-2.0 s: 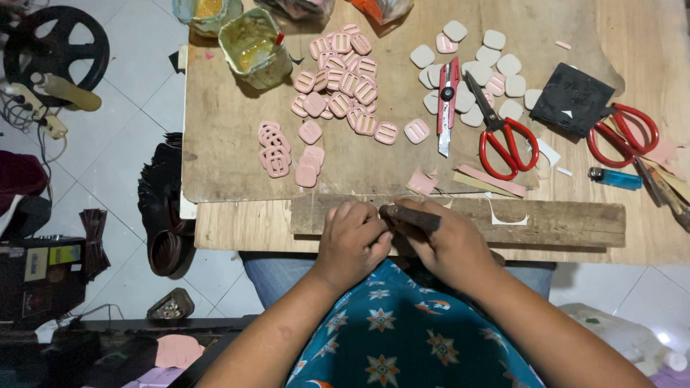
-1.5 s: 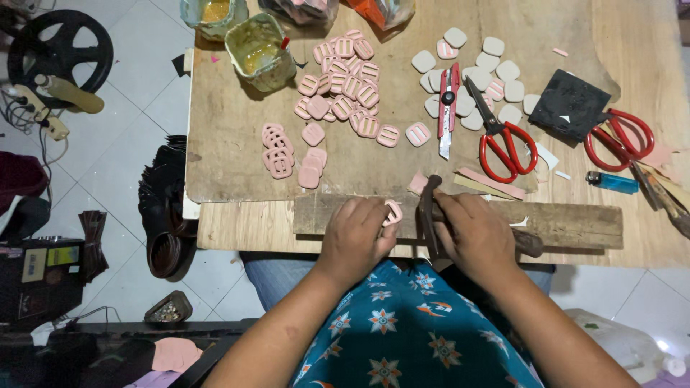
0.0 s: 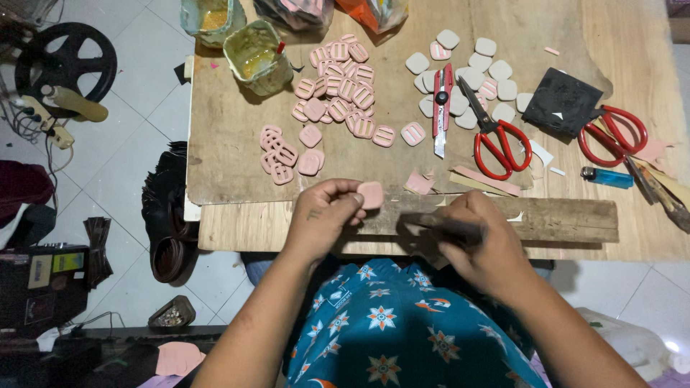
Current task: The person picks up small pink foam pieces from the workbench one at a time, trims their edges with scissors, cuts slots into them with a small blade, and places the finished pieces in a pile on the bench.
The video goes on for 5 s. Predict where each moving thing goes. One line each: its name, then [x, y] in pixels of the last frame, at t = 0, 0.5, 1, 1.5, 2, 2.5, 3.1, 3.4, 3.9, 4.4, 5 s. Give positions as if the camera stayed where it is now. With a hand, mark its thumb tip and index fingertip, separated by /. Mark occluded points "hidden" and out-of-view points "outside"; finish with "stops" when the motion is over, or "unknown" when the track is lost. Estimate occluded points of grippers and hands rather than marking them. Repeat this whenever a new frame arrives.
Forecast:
dark metal hammer with wooden handle: [447, 226] [424, 252] [447, 262] [452, 234] [449, 251] [432, 272] [445, 281] [434, 273] [450, 210] [433, 226] [433, 213]
pink slotted foam piece: [370, 195] [384, 204] [397, 237] [393, 217] [395, 224] [395, 216] [406, 242] [393, 211] stops
left hand: [358, 198]/[364, 190] [379, 216]/[384, 212] [381, 235]/[384, 234] [389, 228]/[389, 227] [388, 229]/[390, 220] [388, 229]/[391, 227] [392, 244]/[391, 244] [386, 223]/[383, 218] [388, 230]/[386, 219] [387, 231]/[388, 224] [402, 234]/[391, 221]
right hand: [441, 248]/[440, 220] [415, 252]/[408, 226] [402, 266]/[426, 255] [419, 237]/[432, 227] [420, 251]/[435, 243] [409, 269]/[424, 257] [413, 270]/[433, 265] [412, 273]/[431, 261] [438, 233]/[449, 231] [424, 245]/[417, 218] [420, 229]/[416, 204]

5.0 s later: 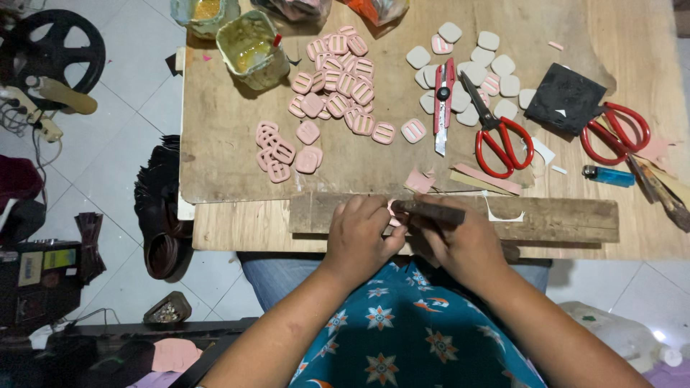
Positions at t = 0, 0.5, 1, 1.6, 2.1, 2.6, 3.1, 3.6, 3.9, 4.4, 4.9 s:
dark metal hammer with wooden handle: [433, 212] [499, 235] [439, 268] [447, 260] [436, 269] [441, 259] [459, 241] [430, 271] [439, 270] [449, 252] [430, 268]
pink slotted foam piece: [395, 211] [383, 198] [393, 210] [396, 212] [398, 213] [404, 219] [398, 229] [402, 230] [405, 222] [391, 230] [388, 238]
left hand: [402, 232]/[390, 220] [373, 202]/[380, 187] [384, 212]/[392, 194] [390, 213]/[396, 205] [388, 212]/[392, 211] [391, 223]/[400, 209] [390, 229]/[400, 220] [393, 231]/[405, 223] [388, 230]/[403, 212] [384, 234]/[395, 218] [390, 236]/[401, 233]
right hand: [419, 227]/[415, 203] [458, 246]/[465, 215] [423, 260]/[411, 219] [427, 257]/[422, 223] [425, 264]/[410, 221] [415, 262]/[414, 233] [428, 251]/[426, 228] [414, 262]/[406, 227] [418, 267]/[415, 239] [418, 258]/[421, 235] [404, 269]/[405, 240]

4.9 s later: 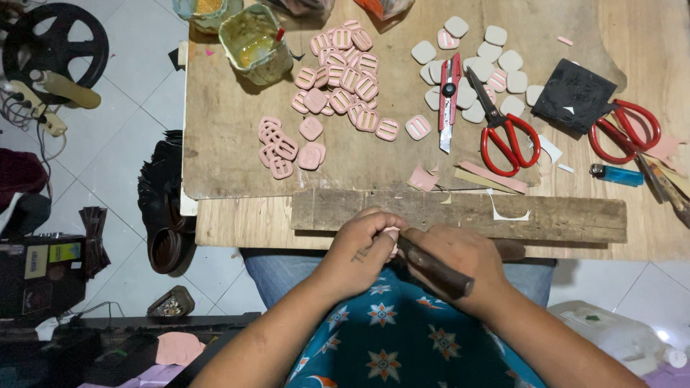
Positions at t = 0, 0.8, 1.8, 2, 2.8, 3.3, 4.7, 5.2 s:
dark metal hammer with wooden handle: [433, 266] [474, 204] [440, 221] [428, 224] [425, 219] [421, 222] [436, 208] [433, 210]
pink slotted foam piece: [391, 236] [392, 208] [389, 211] [389, 211] [388, 208] [387, 207] hidden hidden
left hand: [393, 234]/[404, 230] [385, 226]/[389, 216] [385, 228]/[380, 206] [384, 231]/[380, 206] [380, 235]/[389, 224] [384, 239]/[387, 229] [295, 150]/[295, 141] [315, 163]/[308, 146]
right hand: [407, 267]/[408, 238] [453, 233]/[464, 221] [429, 242]/[422, 215] [421, 243]/[414, 210] [419, 238]/[409, 204] [412, 237]/[402, 211] [440, 216]/[443, 187] [438, 218]/[441, 189]

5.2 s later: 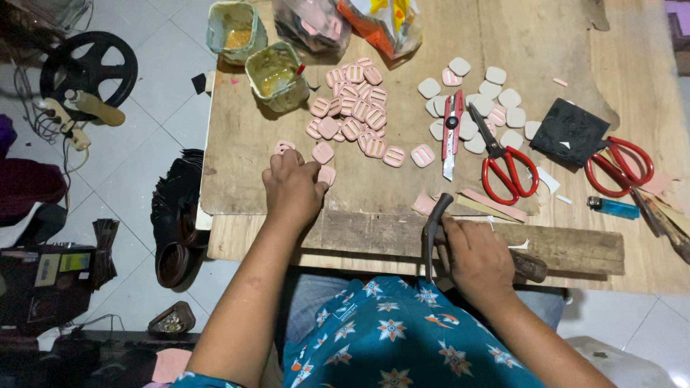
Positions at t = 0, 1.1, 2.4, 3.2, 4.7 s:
dark metal hammer with wooden handle: [436, 234] [440, 279] [463, 261] [452, 292] [452, 238]
pink slotted foam piece: hidden [400, 230] [414, 240] [403, 234] [399, 232]
left hand: [325, 185]/[318, 168] [389, 234]/[390, 223] [400, 248]/[397, 240] [393, 239]/[396, 231] [394, 252]/[399, 242]
right hand: [440, 242]/[444, 214] [428, 280]/[426, 252] [431, 257]/[442, 252] [421, 285]/[441, 274] [438, 255]/[441, 242]

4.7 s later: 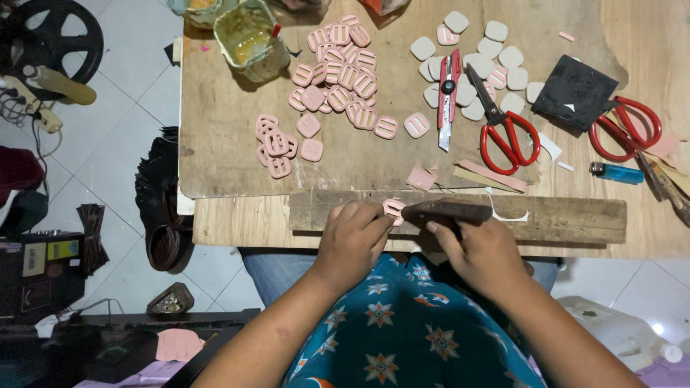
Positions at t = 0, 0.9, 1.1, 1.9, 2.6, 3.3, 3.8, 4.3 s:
dark metal hammer with wooden handle: [448, 212] [429, 206] [453, 197] [441, 263] [438, 262] [436, 263] [453, 248] [438, 266]
pink slotted foam piece: [394, 210] [390, 209] [395, 212] [389, 211] [398, 211] [406, 221] [392, 220] [393, 233]
left hand: [389, 229]/[394, 219] [393, 230]/[393, 218] [401, 236]/[390, 222] [381, 209]/[387, 195] [389, 213]/[398, 200] [387, 223]/[400, 210] [389, 223]/[398, 211] [396, 233]/[405, 228]
right hand: [434, 230]/[437, 217] [416, 224]/[414, 203] [434, 215]/[435, 203] [434, 261]/[418, 220] [429, 263]/[420, 223] [426, 268]/[412, 227] [424, 256]/[425, 227] [416, 261]/[415, 240]

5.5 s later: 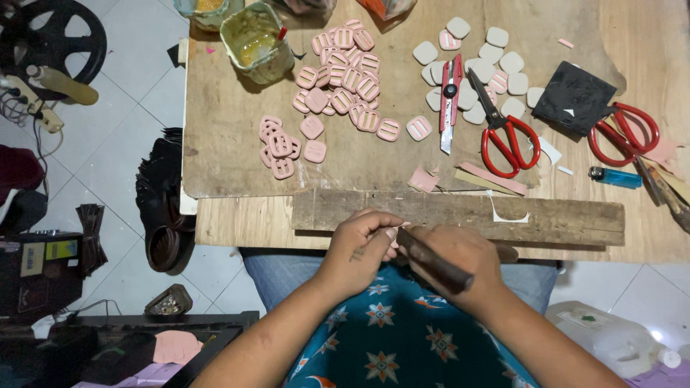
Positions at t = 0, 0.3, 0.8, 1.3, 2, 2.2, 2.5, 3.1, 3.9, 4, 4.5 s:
dark metal hammer with wooden handle: [433, 260] [435, 267] [449, 212] [438, 227] [431, 234] [435, 228] [429, 206] [423, 204] [440, 213] stops
pink slotted foam piece: [399, 235] [398, 213] [394, 210] [395, 211] [394, 212] [393, 211] [391, 215] [393, 213] [369, 186] [327, 164] hidden
left hand: [392, 232]/[403, 227] [387, 215]/[392, 207] [385, 231]/[389, 218] [387, 230]/[386, 223] [386, 230]/[384, 224] [389, 231]/[387, 224] [390, 230]/[386, 223] [390, 233]/[385, 225] [355, 194]/[358, 178] [313, 170]/[317, 156] [314, 156]/[307, 147]
right hand: [408, 259]/[413, 242] [421, 263]/[428, 253] [434, 230]/[435, 202] [438, 250]/[425, 223] [427, 251]/[415, 216] [428, 247]/[420, 211] [417, 224]/[412, 198] [411, 224]/[407, 193] [447, 222]/[443, 190] stops

